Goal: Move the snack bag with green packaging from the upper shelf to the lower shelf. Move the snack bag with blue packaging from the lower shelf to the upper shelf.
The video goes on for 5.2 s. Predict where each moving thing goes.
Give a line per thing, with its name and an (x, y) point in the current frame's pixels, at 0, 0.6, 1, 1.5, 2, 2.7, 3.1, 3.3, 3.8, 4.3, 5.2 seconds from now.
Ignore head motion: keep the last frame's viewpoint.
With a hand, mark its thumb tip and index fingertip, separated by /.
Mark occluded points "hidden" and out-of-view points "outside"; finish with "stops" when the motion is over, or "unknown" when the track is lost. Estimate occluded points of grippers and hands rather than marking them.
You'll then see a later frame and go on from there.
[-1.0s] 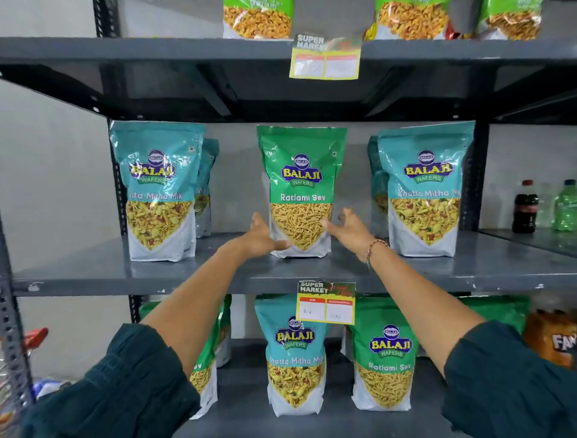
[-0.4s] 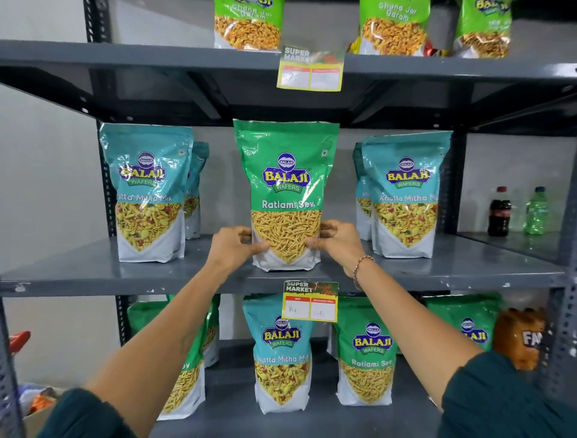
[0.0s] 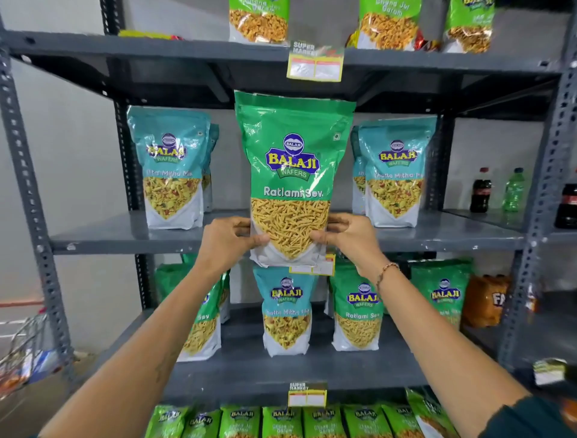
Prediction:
green Balaji Ratlami Sev snack bag: (292, 181) (264, 309) (242, 321) (227, 318) stops
blue Balaji Khatta Mitha snack bag: (287, 309) (287, 309) (287, 309) (287, 309) (287, 309) (286, 301) (302, 312) (309, 314) (319, 314) (308, 211) (291, 174)
left hand: (272, 238)/(257, 225) (241, 368)/(227, 345) (221, 366)/(210, 353) (210, 360)/(200, 347) (283, 357)/(283, 341) (275, 335)/(267, 327) (285, 344)/(281, 332) (289, 349)/(285, 339) (292, 366)/(284, 344) (280, 269)/(270, 251) (275, 208)/(266, 204)
right hand: (309, 236)/(318, 221) (277, 367)/(287, 350) (252, 363)/(264, 350) (239, 356)/(252, 344) (298, 341)/(302, 341) (292, 339)/(302, 325) (305, 350)/(317, 337) (311, 359)/(323, 343) (324, 377)/(337, 353) (313, 280)/(324, 259) (298, 211)/(304, 203)

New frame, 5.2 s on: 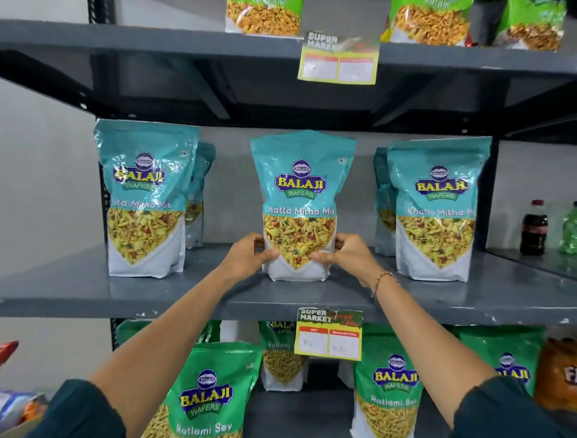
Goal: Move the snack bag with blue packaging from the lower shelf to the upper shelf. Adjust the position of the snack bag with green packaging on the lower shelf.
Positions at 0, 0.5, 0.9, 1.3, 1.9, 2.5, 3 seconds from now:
green Balaji Ratlami Sev snack bag: (207, 408) (207, 408) (207, 408) (207, 408) (207, 408) (233, 394) (284, 372)
blue Balaji Khatta Mitha snack bag: (300, 205) (299, 206) (305, 206) (307, 214) stops
left hand: (278, 252)/(267, 244) (279, 250)/(269, 240) (285, 251)/(272, 242) (257, 250)/(261, 257) outside outside/(193, 432) (273, 426)/(252, 409)
right hand: (309, 258)/(316, 245) (308, 257)/(314, 244) (315, 257)/(318, 245) (310, 257)/(309, 256) outside outside/(258, 424) (303, 419)/(308, 401)

